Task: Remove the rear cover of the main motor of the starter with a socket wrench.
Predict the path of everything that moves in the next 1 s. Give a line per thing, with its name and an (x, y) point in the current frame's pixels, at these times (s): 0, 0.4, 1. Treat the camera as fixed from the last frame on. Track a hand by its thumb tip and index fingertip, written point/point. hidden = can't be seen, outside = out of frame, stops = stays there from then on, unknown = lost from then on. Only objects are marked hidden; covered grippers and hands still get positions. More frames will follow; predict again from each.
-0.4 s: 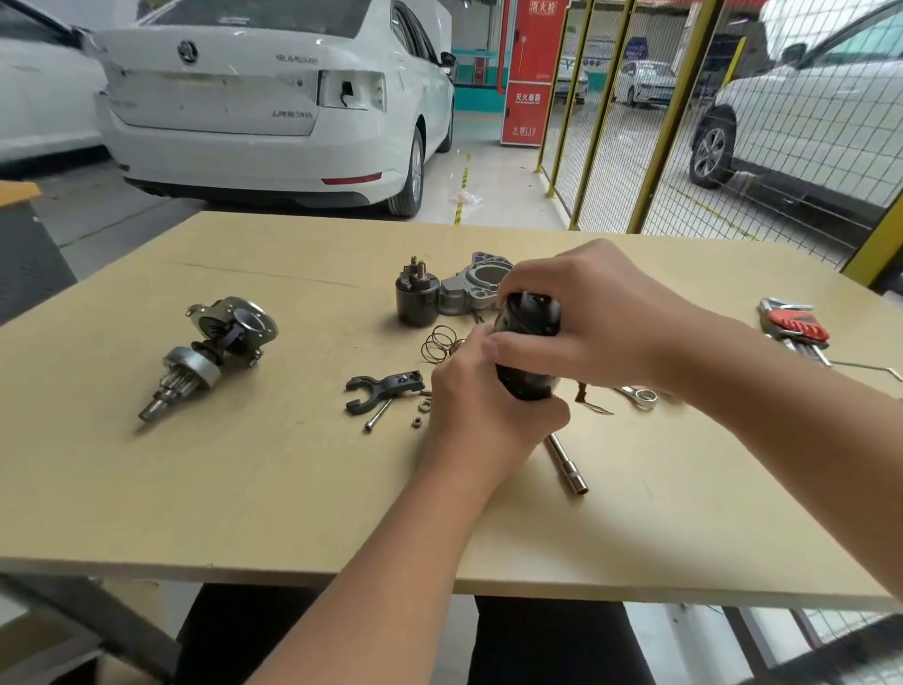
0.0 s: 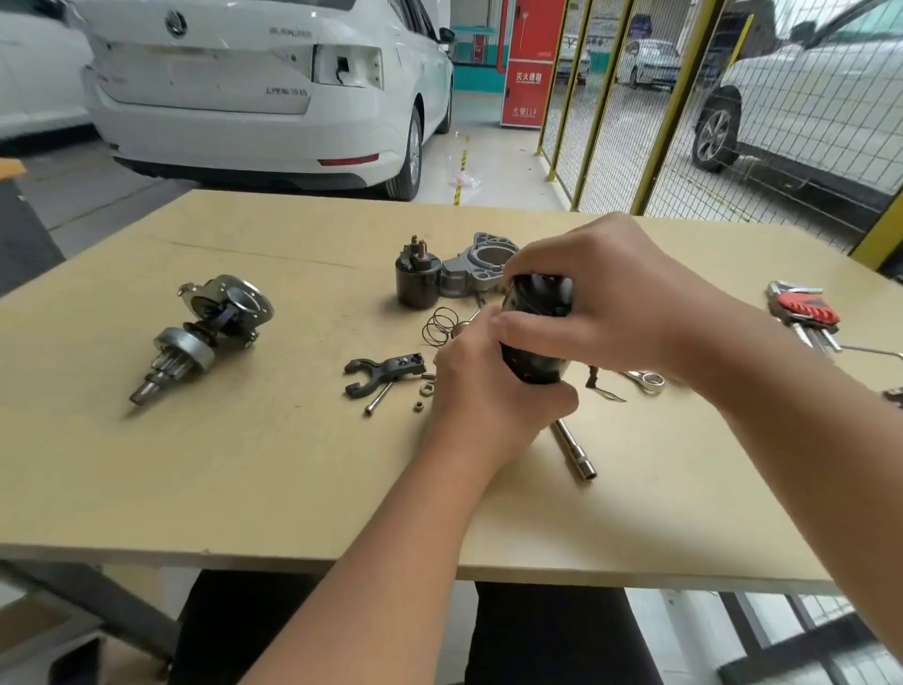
black round motor rear cover: (539, 298) (623, 240) (575, 338)
black cylindrical starter motor body: (533, 363) (533, 348) (335, 234)
left hand: (566, 392)/(537, 344) (572, 397)/(542, 334) (392, 253)/(341, 228)
right hand: (502, 309)/(523, 293) (582, 252)/(606, 212) (553, 370)/(552, 312)

